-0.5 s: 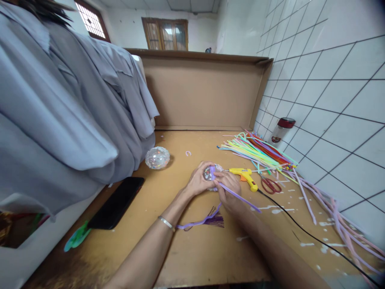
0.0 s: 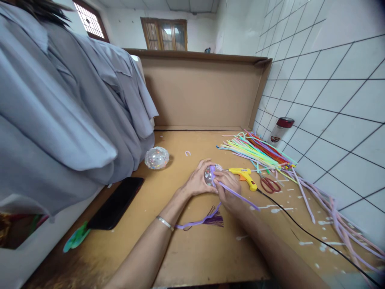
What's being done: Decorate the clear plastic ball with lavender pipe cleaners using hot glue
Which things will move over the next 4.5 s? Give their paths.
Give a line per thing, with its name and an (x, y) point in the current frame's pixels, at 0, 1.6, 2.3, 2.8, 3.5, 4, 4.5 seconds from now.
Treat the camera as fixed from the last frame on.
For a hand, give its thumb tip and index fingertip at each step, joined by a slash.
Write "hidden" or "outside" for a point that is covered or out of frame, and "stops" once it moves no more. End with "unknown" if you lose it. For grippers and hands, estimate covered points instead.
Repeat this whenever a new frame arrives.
lavender pipe cleaner: (232, 192) (232, 190) (232, 191) (230, 197) (224, 159) (224, 164) (224, 165)
yellow hot glue gun: (244, 174) (244, 174) (244, 174) (244, 174) (241, 173) (244, 168) (241, 158)
left hand: (219, 193)/(215, 166) (217, 188)/(214, 164) (217, 187)/(215, 166) (216, 187)/(215, 166) (217, 180)/(208, 161) stops
right hand: (216, 180)/(213, 182) (217, 179)/(213, 180) (217, 180)/(213, 179) (215, 180)/(213, 178) (237, 174)/(248, 174) (243, 172)/(251, 171) (241, 166)/(248, 161)

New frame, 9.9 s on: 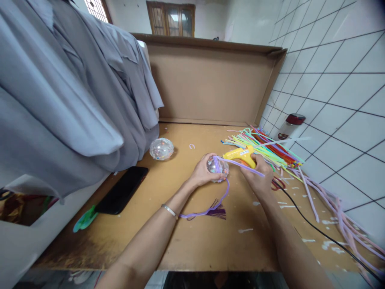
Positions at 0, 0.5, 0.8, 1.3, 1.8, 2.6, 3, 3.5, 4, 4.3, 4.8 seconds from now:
lavender pipe cleaner: (235, 164) (235, 164) (235, 164) (235, 164) (235, 164) (234, 171) (237, 164) (238, 174) (238, 176) (238, 176) (237, 172)
yellow hot glue gun: (242, 153) (243, 154) (242, 154) (242, 154) (242, 154) (247, 166) (251, 169) stops
right hand: (242, 161)/(248, 158) (242, 161)/(248, 158) (242, 162)/(248, 158) (242, 161)/(247, 158) (242, 162)/(248, 159) (246, 169)/(252, 167) (229, 170)/(229, 155) (229, 169)/(221, 166) (229, 170)/(220, 170) stops

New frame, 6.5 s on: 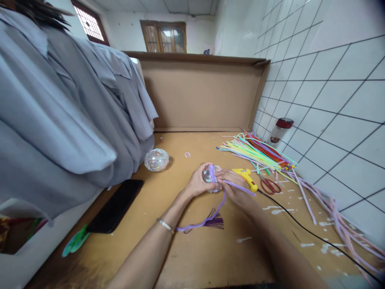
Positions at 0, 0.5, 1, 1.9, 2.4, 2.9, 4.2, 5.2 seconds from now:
lavender pipe cleaner: (229, 183) (229, 182) (230, 182) (229, 182) (229, 182) (229, 181) (227, 177) (221, 164)
yellow hot glue gun: (245, 175) (245, 175) (245, 175) (245, 175) (245, 175) (245, 175) (245, 175) (241, 161)
right hand: (221, 180)/(214, 180) (221, 180)/(214, 182) (220, 179)/(214, 181) (221, 179)/(216, 182) (221, 179)/(216, 181) (222, 178)/(217, 182) (222, 177)/(216, 170) (241, 169)/(247, 163)

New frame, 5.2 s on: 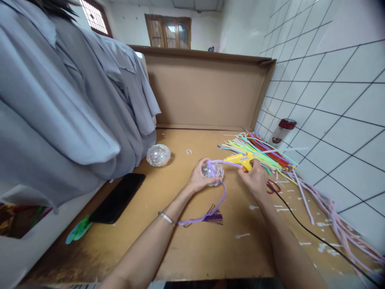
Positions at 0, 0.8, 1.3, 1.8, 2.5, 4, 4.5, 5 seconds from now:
yellow hot glue gun: (242, 160) (238, 160) (238, 160) (238, 160) (238, 159) (244, 164) (243, 172) (246, 174)
right hand: (241, 168)/(247, 162) (238, 168)/(242, 163) (239, 167)/(242, 163) (239, 168)/(242, 164) (239, 168)/(242, 164) (242, 170)/(249, 168) (239, 171)/(243, 167) (224, 169)/(218, 167)

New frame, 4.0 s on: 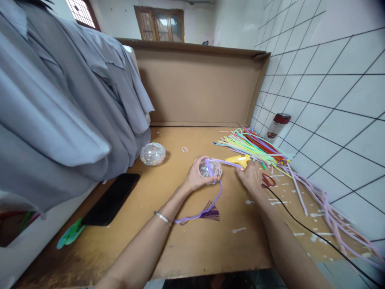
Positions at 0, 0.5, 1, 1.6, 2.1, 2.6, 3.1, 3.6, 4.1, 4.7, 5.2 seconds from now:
lavender pipe cleaner: (221, 161) (222, 161) (218, 165) (219, 172) (217, 172) (215, 174) (213, 175) (211, 178) (211, 180) (214, 184) (218, 190)
yellow hot glue gun: (240, 160) (239, 167) stops
left hand: (217, 179)/(209, 159) (217, 180)/(210, 160) (218, 178)/(210, 159) (216, 178)/(209, 159) (216, 177)/(209, 159) (213, 177)/(209, 159) (214, 178)/(208, 159) (212, 173)/(208, 159) (213, 171)/(209, 160) (213, 174)/(210, 161) (215, 179)/(216, 164)
right hand: (239, 166)/(246, 163) (236, 166)/(239, 163) (219, 165)/(213, 164) (221, 171)/(217, 173) (219, 172)/(214, 173) (218, 174)/(212, 175) (215, 177)/(209, 177) (215, 180)/(209, 180) (214, 184)/(209, 183) (218, 176)/(214, 164) (216, 173)/(212, 163)

